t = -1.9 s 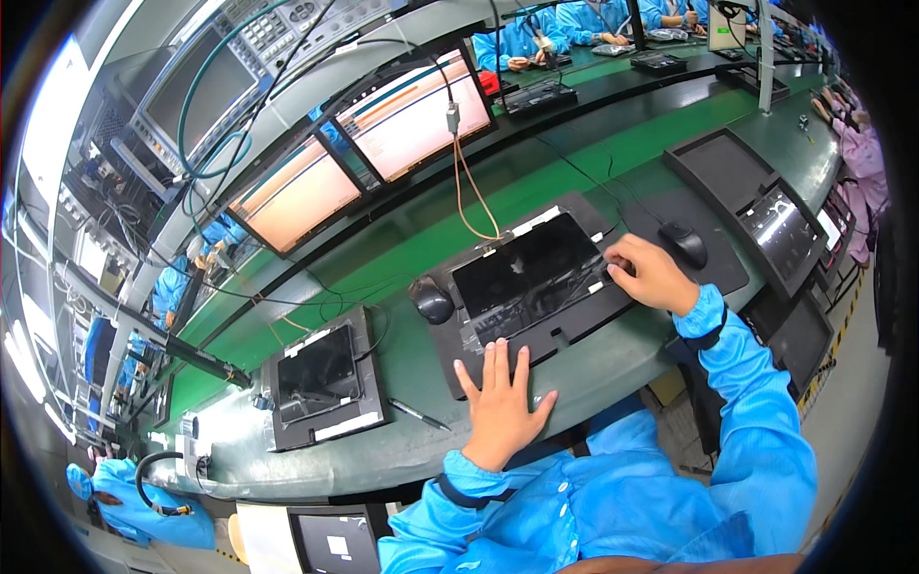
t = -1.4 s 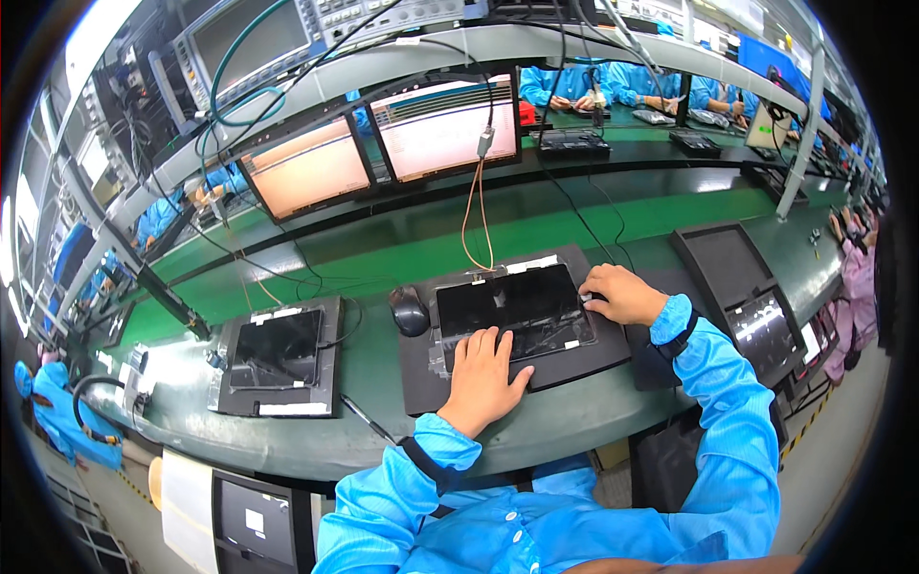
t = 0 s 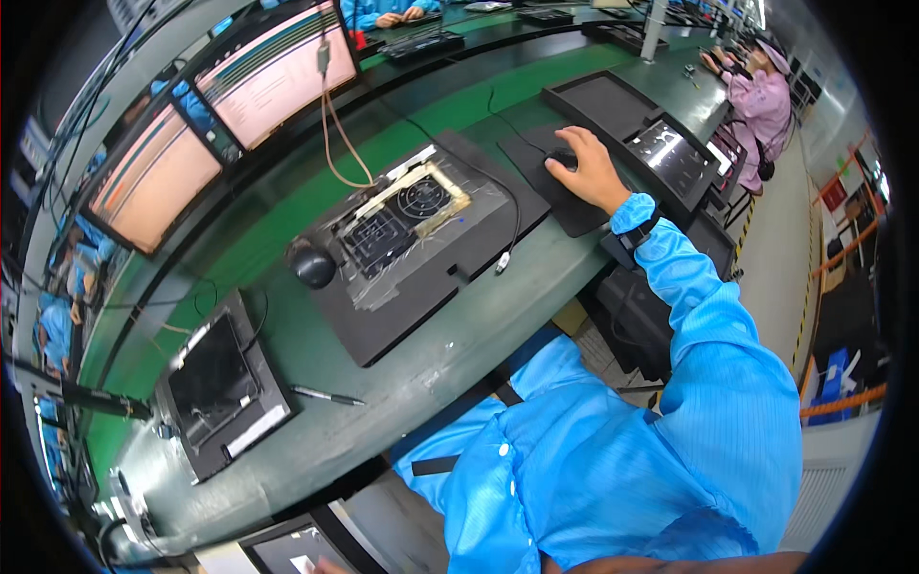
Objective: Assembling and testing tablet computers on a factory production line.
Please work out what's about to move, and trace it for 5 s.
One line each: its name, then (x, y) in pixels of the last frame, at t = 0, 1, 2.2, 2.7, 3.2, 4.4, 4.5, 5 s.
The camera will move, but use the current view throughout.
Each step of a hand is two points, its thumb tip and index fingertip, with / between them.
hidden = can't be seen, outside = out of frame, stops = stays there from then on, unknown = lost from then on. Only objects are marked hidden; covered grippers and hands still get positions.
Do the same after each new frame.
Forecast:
black tablet: (671, 155) (671, 155) (663, 121) (612, 310) (304, 430) (338, 296) (348, 277) (361, 248)
black cable with plug: (504, 261) (504, 261) (504, 261) (463, 288) (427, 310) (421, 210) (432, 195) (429, 184)
black computer mouse: (566, 158) (523, 179) stops
left hand: outside (424, 391)/(421, 386) (402, 390)/(397, 382) (504, 371)/(492, 371) (291, 493)/(287, 461) (358, 366)/(368, 342) (363, 366)/(366, 351) (369, 338)/(300, 302)
right hand: (498, 171)/(503, 139) (509, 191)/(503, 172) (596, 76)/(597, 90) (372, 167)/(378, 225) (439, 321)/(426, 301) (407, 248)/(380, 249) (418, 232)/(393, 234) (416, 205)/(415, 203)

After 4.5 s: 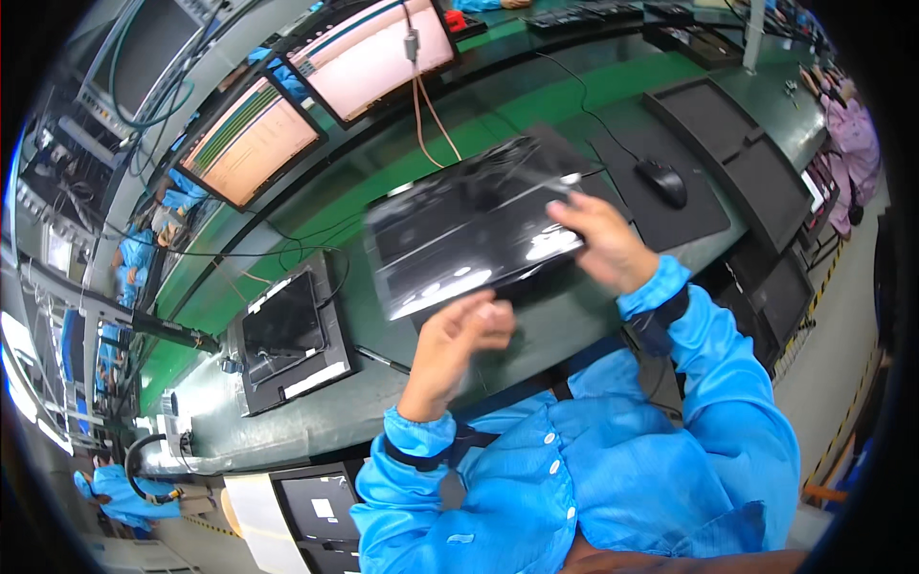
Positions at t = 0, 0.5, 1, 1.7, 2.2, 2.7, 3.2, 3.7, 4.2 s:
black tablet: hidden hidden hidden (345, 573) outside outside outside (279, 544) hidden
black tablet: (474, 227) (504, 206) (496, 213) (502, 201) stops
black foam tray: (322, 528) (322, 528) (322, 528) (339, 534) (352, 531) (352, 531) (347, 535) (270, 517) (245, 500)
black pen: (383, 359) (383, 359) (383, 359) (375, 489) (374, 554) (381, 566) (345, 500) (406, 315) (397, 300)
left hand: (469, 305)/(478, 294) (488, 284)/(438, 236) (483, 278)/(449, 239) (400, 549)/(367, 552) (416, 552)/(395, 558) (420, 550)/(399, 556) (416, 541)/(377, 540) (305, 530)/(276, 522) (276, 490)/(263, 483)
right hand: (554, 206)/(533, 201) (564, 180)/(566, 178) (572, 236)/(567, 183) (404, 380)/(415, 369) (369, 573)/(369, 571) outside (336, 513)/(319, 511) (405, 298)/(373, 286) (750, 212)/(761, 205)

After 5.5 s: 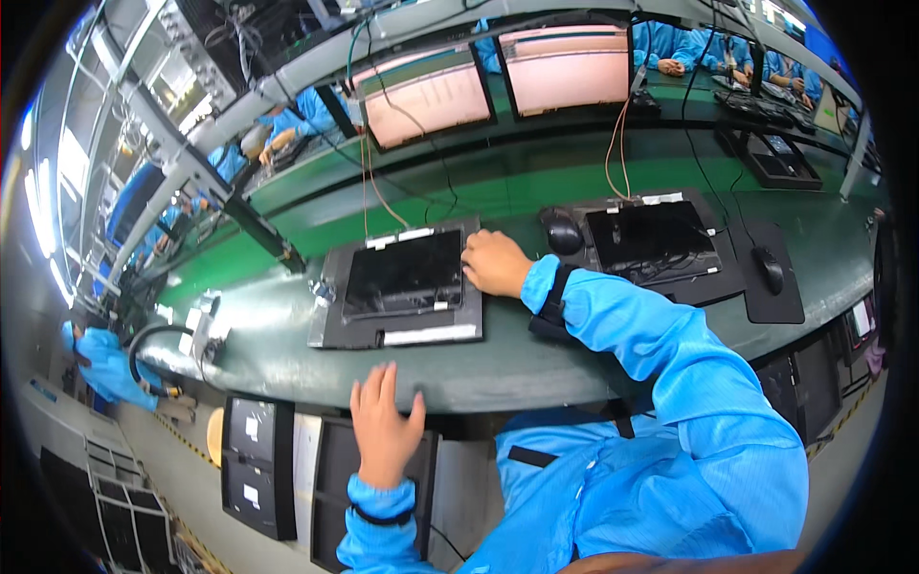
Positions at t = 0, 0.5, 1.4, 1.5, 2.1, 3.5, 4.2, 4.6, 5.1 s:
black tablet: (404, 274) (345, 306) (379, 455) stops
black tablet: hidden hidden hidden (754, 141) (719, 131) (797, 218) (800, 216) (771, 250) (395, 377)
black foam tray: (775, 158) (775, 158) (775, 158) (775, 158) (748, 146) (807, 247) stops
black cable with plug: (471, 261) (502, 286) (502, 286) (502, 286) (502, 286) (502, 286) (502, 286) (502, 286) (485, 298)
left hand: (422, 403)/(392, 367) (335, 359)/(325, 344) (345, 472)/(330, 467) (346, 449)/(328, 444) (521, 394)/(522, 383) (535, 369)/(534, 365) (554, 375)/(558, 367) (605, 375)/(589, 319) (391, 404)/(401, 386)
right hand: (468, 271)/(472, 262) (509, 222)/(514, 189) (531, 232)/(537, 198) (570, 233)/(573, 200) (715, 171)/(725, 163) (815, 227)/(812, 245) (826, 207)/(824, 212) (816, 244)/(816, 223) (496, 299)/(491, 287)

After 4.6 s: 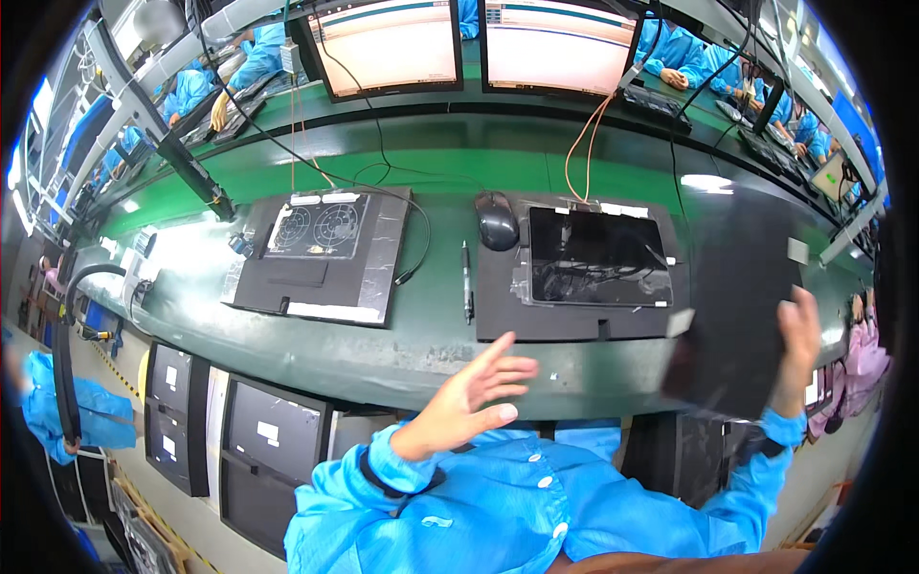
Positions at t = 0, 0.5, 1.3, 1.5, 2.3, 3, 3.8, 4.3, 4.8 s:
black tablet: (735, 301) (292, 359) (344, 406) (371, 420) (363, 427) (323, 255) (314, 249) stops
black cable with plug: (404, 278) (401, 283) (363, 350) (381, 374) (368, 374) (385, 246) stops
left hand: (506, 402)/(503, 334) (288, 384)/(299, 366) (336, 454)/(332, 423) (354, 465)/(354, 443) (347, 461)/(344, 449) (293, 321)/(257, 262) (228, 245)/(215, 244) (254, 249)/(238, 231) (256, 249)/(242, 232)
right hand: (788, 312)/(794, 289) (414, 286)/(411, 272) (417, 337)/(372, 344) (429, 360)/(388, 367) (409, 382)/(399, 372) (376, 240)/(368, 250) (365, 320)/(359, 280) unknown

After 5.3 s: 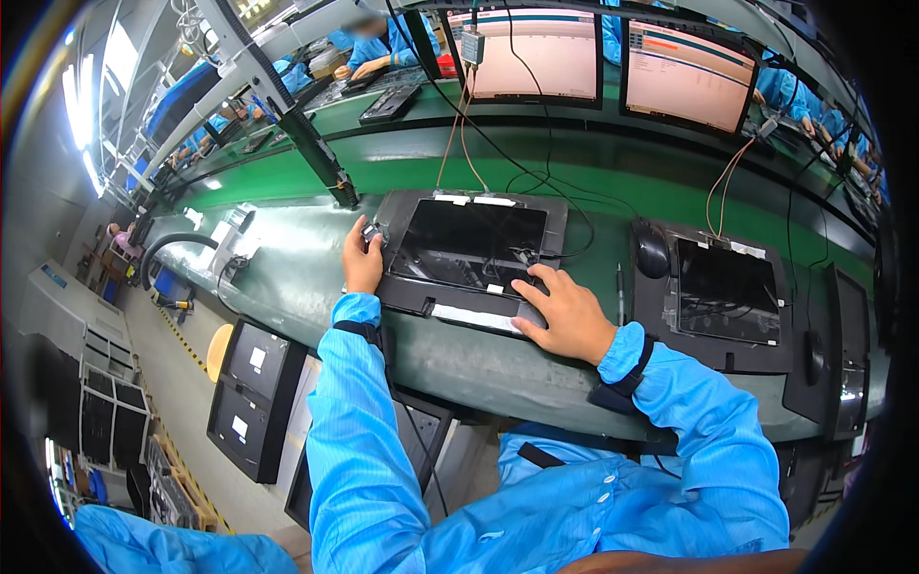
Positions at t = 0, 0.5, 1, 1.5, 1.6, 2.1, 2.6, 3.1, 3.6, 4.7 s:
left hand: (379, 236)/(365, 216) (379, 234)/(332, 218) (351, 377)/(341, 351) (612, 514)/(627, 459) (638, 493)/(654, 439) (644, 419)/(652, 408) (636, 400)/(637, 399) (657, 432)/(663, 427) (655, 413)/(654, 414) (693, 391)/(710, 351)
right hand: (521, 322)/(520, 285) (518, 320)/(519, 274) (593, 484)/(583, 460) (652, 466)/(656, 461) (666, 469)/(667, 464) (672, 478)/(669, 472) (698, 443)/(693, 423) (776, 318)/(779, 309) (736, 363)/(738, 361) (769, 322)/(771, 303)

